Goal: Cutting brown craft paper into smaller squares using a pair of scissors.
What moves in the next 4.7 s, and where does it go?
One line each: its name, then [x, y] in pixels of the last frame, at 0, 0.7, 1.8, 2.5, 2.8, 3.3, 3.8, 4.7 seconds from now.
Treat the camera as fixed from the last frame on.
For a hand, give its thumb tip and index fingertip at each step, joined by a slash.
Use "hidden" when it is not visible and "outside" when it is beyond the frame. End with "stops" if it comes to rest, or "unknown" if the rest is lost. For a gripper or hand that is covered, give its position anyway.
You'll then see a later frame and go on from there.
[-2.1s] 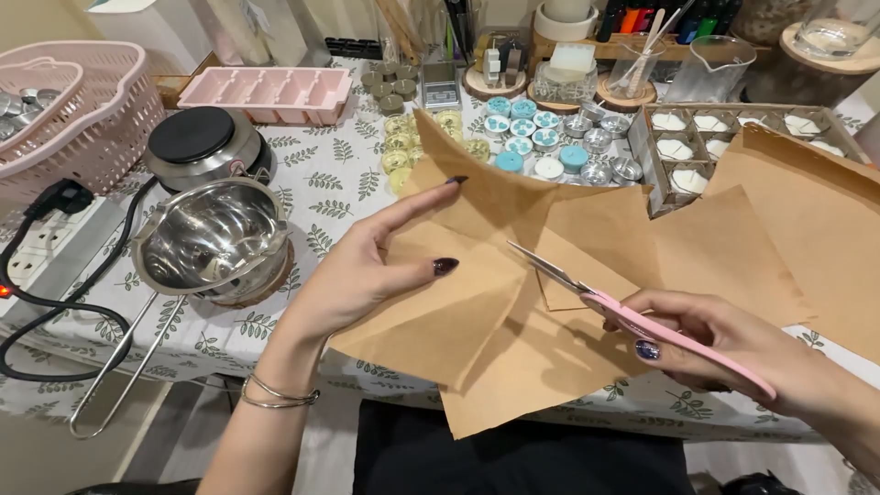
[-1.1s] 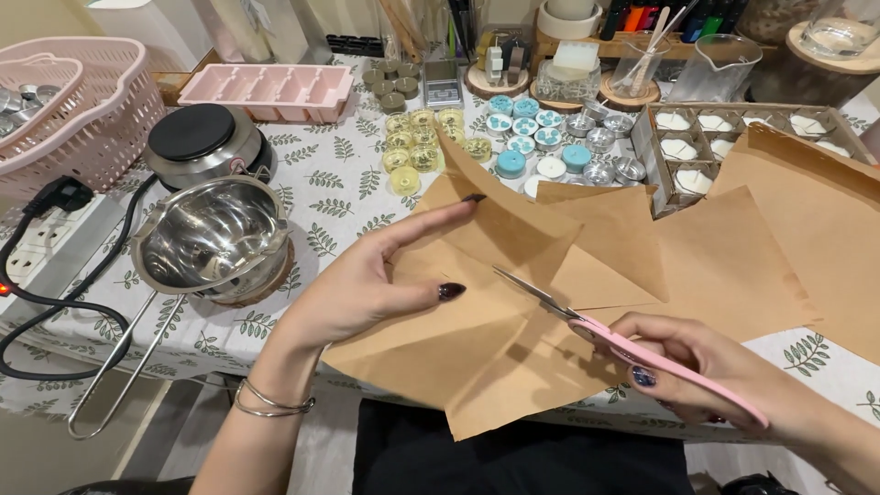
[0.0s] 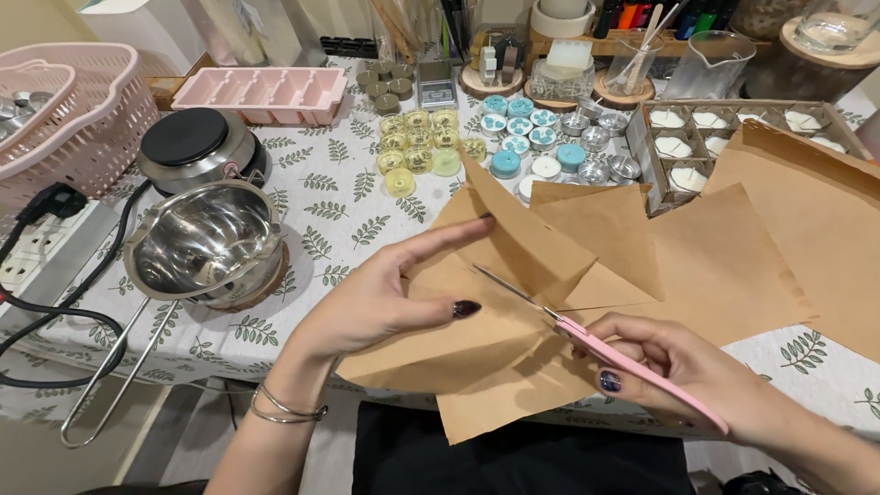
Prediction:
pink-handled scissors: [588, 341] [584, 344] [575, 342] [575, 341] [574, 342] [554, 337] [692, 294] [724, 302]
small brown paper piece: [451, 333] [456, 344] [462, 355] [465, 346] [464, 348] [458, 354] [439, 281] [526, 318]
left hand: [453, 310]/[484, 229] [458, 319]/[489, 236] [468, 329]/[496, 239] [462, 307]/[484, 230] [462, 310]/[486, 233] [459, 310]/[485, 225] [419, 239]/[412, 168] [535, 239]/[572, 172]
right hand: [605, 392]/[581, 352] [596, 390]/[581, 356] [582, 376]/[580, 362] [584, 372]/[587, 372] [571, 359]/[573, 359] [560, 365]/[538, 338] [726, 338]/[718, 281] [740, 336]/[760, 298]

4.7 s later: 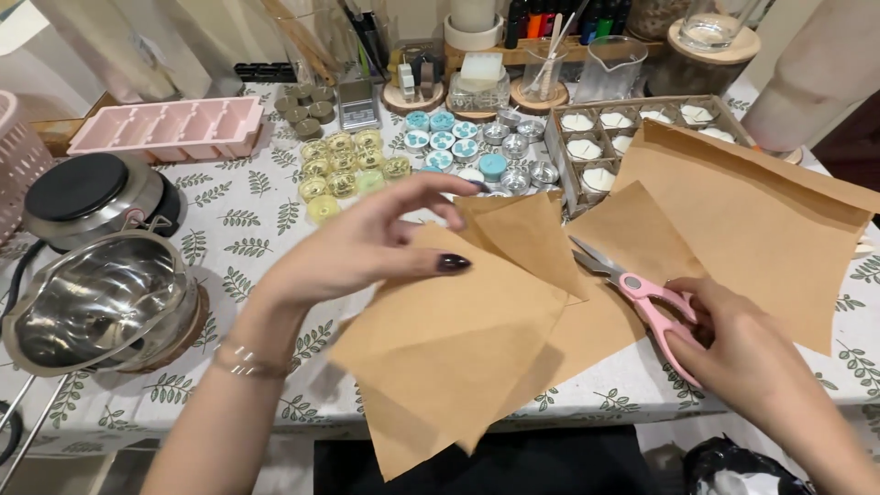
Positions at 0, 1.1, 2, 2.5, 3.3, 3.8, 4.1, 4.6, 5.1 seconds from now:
pink-handled scissors: [646, 296] [659, 298] [659, 298] [659, 298] [645, 299] [671, 303] [680, 295] [688, 272] [696, 292]
small brown paper piece: [451, 344] [483, 269] [319, 268] [249, 322] [202, 339] stops
bunch of brown paper squares: [523, 237] [504, 220] [341, 279] [268, 328] [206, 359] stops
long brown paper strip: [584, 330] [584, 330] [584, 330] [584, 330] [536, 322] [553, 311] [504, 306] [506, 296] [489, 279]
left hand: [441, 266]/[472, 194] [496, 289]/[439, 210] [311, 278]/[299, 255] [267, 334]/[177, 306] [416, 416]/[391, 433] [420, 425]/[419, 410] [362, 383]/[339, 394] [336, 372]/[339, 353] [337, 343]/[347, 358]
right hand: [662, 328]/[676, 288] [542, 270]/[566, 261] [497, 285]/[494, 256] [491, 346]/[472, 298] [703, 368]/[685, 315] [698, 359]/[704, 289] [690, 340]/[690, 283] [694, 311]/[709, 275] [695, 352]/[707, 299]

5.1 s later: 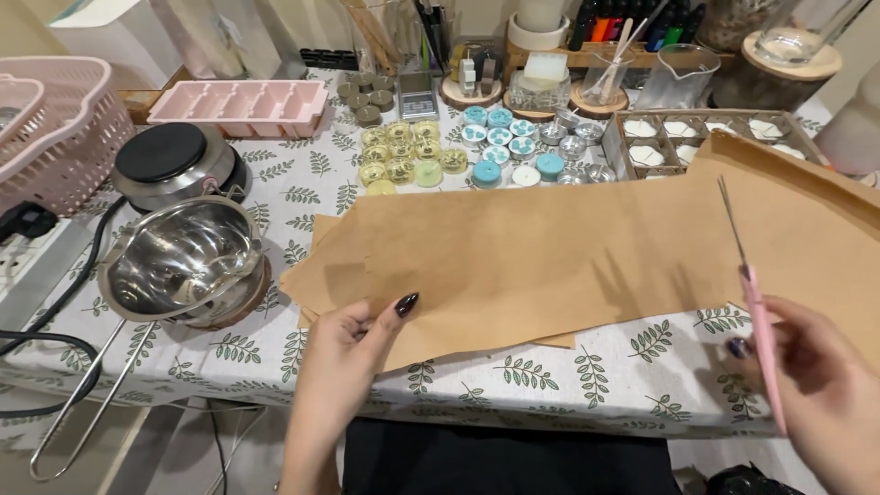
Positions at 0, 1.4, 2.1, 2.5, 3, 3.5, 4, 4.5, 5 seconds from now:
pink-handled scissors: [755, 302] [811, 321] [543, 453] [517, 440] [519, 397] [512, 400] [515, 395] [515, 396] [509, 385]
long brown paper strip: [543, 268] [531, 303] [501, 279] [486, 266] [487, 269] [487, 270] [489, 273] [492, 278] [497, 278]
left hand: [403, 308]/[407, 325] [414, 384]/[404, 373] [373, 309]/[373, 303] [362, 299]/[368, 285] [360, 305]/[370, 292] [365, 308]/[374, 299] [366, 309]/[377, 304] [368, 311]/[377, 303] [395, 353]/[402, 320]
right hand: [748, 362]/[766, 310] [801, 386]/[823, 338] [576, 478]/[536, 492] [540, 465]/[507, 462] [540, 433]/[500, 428] [535, 437]/[499, 431] [538, 426]/[500, 427] [539, 427]/[504, 426] [522, 407]/[493, 420]

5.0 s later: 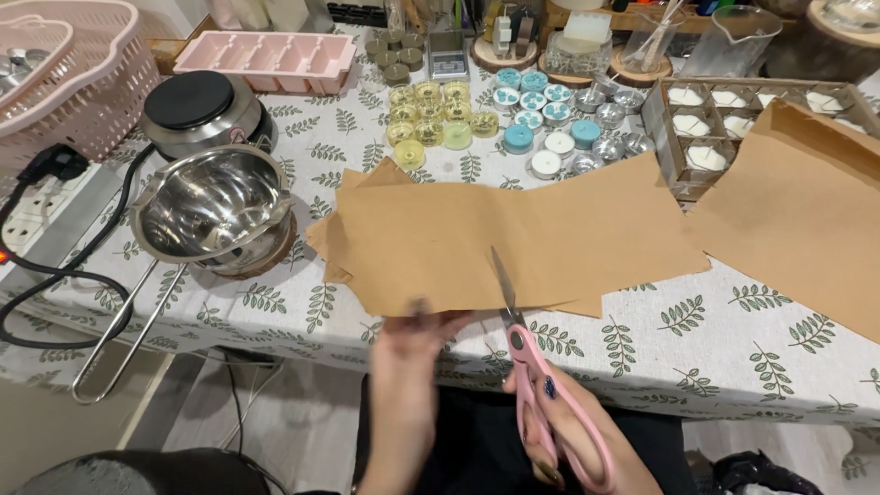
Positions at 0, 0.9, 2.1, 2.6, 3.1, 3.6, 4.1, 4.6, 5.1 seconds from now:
pink-handled scissors: [527, 357] [526, 382] [521, 385] [523, 385] [523, 375] [525, 366] [527, 352] [525, 341] [528, 329]
long brown paper strip: [523, 247] [519, 261] [520, 273] [519, 271] [524, 272] stops
left hand: [414, 318]/[421, 285] [483, 304]/[490, 321] [447, 307]/[468, 320] [427, 309]/[450, 320] [442, 320]/[447, 303] [446, 323]/[455, 328] [450, 330]/[460, 339] [453, 331]/[464, 341] [461, 329]/[469, 333]
right hand: [540, 379]/[507, 391] [545, 415]/[510, 407] [533, 427]/[514, 417] [535, 430]/[515, 420] [540, 393]/[512, 406] [537, 384]/[509, 397] [536, 370]/[507, 385] [533, 366]/[514, 391] [532, 348]/[511, 374]

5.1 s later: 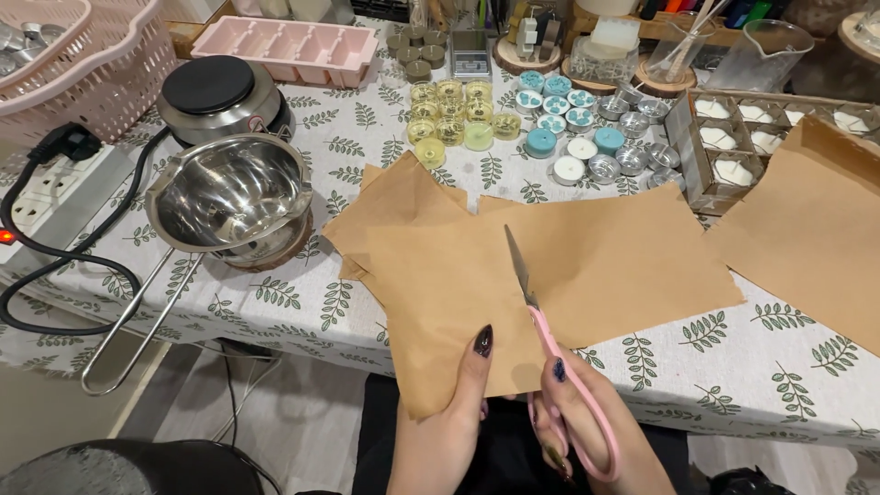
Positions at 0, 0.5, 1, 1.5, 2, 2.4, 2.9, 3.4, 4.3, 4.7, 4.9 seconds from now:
pink-handled scissors: [547, 338] [545, 326] [539, 309] [533, 291] [536, 285] [648, 297] [711, 261] [699, 241] [731, 266] [732, 262] [656, 326]
long brown paper strip: [560, 278] [563, 275] [565, 279] [566, 272] [605, 278] [605, 278] [605, 278] [595, 268] [578, 260] [561, 220] [538, 178]
brown paper square: hidden hidden hidden hidden [388, 274] [408, 229] [398, 227] stops
left hand: [484, 335]/[488, 339] [484, 344]/[493, 342] [483, 340]/[490, 341] [479, 338]/[482, 345] [428, 330]/[428, 314] [410, 263]/[385, 287] [469, 327]/[435, 289] [532, 300]/[477, 245] [507, 287]/[485, 304] [472, 257]/[473, 270] [434, 226]/[444, 251]
right hand: [553, 358]/[527, 383] [545, 352]/[527, 343] [539, 327]/[508, 319] [534, 316]/[511, 285] [555, 309]/[512, 317] [681, 333]/[612, 313] [697, 302]/[662, 281] [697, 273]/[665, 253] [682, 302]/[684, 264] [703, 308]/[678, 275] [678, 368]/[627, 343]

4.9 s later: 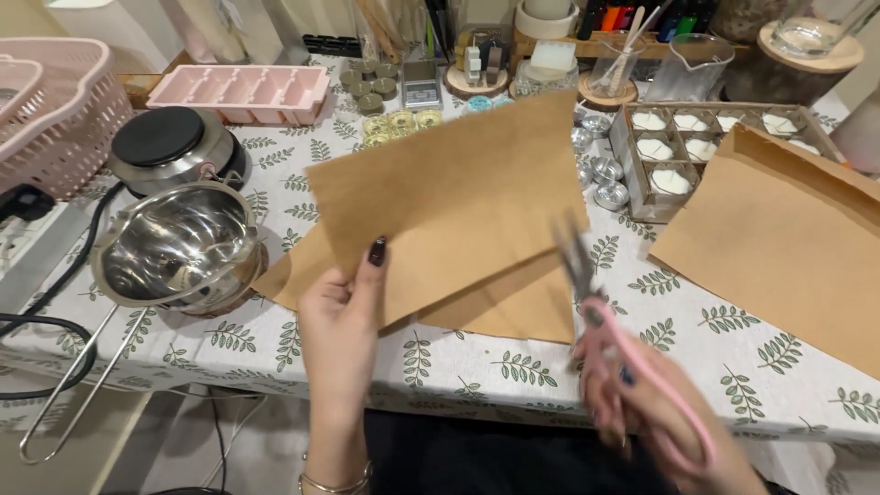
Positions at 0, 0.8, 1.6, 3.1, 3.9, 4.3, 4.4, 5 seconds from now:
pink-handled scissors: [605, 334] [554, 315] [560, 322] [573, 318] [585, 320] stops
long brown paper strip: [461, 206] [462, 184] [462, 183] [504, 214] [507, 239] [485, 261] stops
left hand: [378, 256]/[393, 279] [374, 251]/[369, 300] [370, 258]/[371, 302] [410, 285]/[419, 320] [434, 307]/[441, 345] [434, 320]/[454, 336] [437, 323]/[457, 337] [436, 334]/[458, 336]
right hand: [624, 375]/[583, 353] [558, 350]/[539, 342] [562, 358]/[545, 346] [572, 350]/[555, 347] [581, 345]/[561, 355] [581, 354]/[557, 349] [580, 350]/[554, 351] [585, 352]/[548, 337]

